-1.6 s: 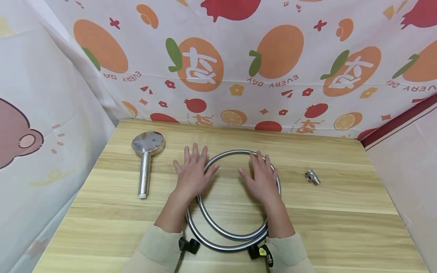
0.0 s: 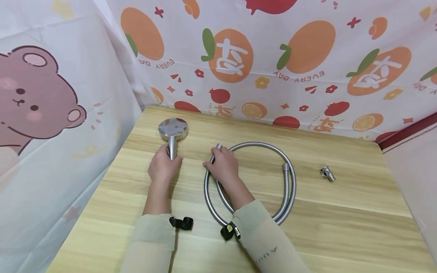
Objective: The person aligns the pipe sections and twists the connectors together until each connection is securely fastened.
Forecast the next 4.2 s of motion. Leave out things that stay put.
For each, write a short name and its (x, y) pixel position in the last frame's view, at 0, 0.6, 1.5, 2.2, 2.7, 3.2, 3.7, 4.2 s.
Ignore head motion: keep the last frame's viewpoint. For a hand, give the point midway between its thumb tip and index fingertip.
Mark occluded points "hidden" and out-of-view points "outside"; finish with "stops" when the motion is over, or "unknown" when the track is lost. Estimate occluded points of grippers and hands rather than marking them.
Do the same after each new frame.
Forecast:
chrome handheld shower head: (173, 140) (192, 132) (195, 125) (188, 124) (183, 124) (180, 122) (175, 121) (179, 118)
coiled metal shower hose: (294, 180) (306, 183) (304, 180) stops
left hand: (161, 151) (187, 142) (192, 134) (186, 130) (183, 129) (183, 130) (177, 129) (180, 127)
right hand: (197, 157) (208, 155) (211, 157) (215, 147) (212, 147) (205, 149) (201, 152) (197, 153)

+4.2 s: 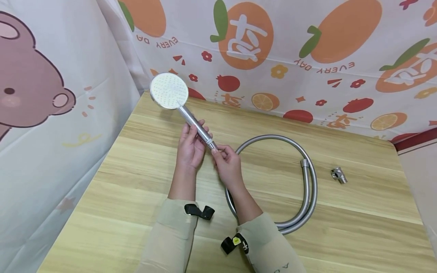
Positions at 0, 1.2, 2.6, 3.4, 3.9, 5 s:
chrome handheld shower head: (182, 108) (188, 106) (192, 105) (193, 104) stops
left hand: (182, 119) (188, 119) (192, 119) (193, 119) (193, 119) (195, 123)

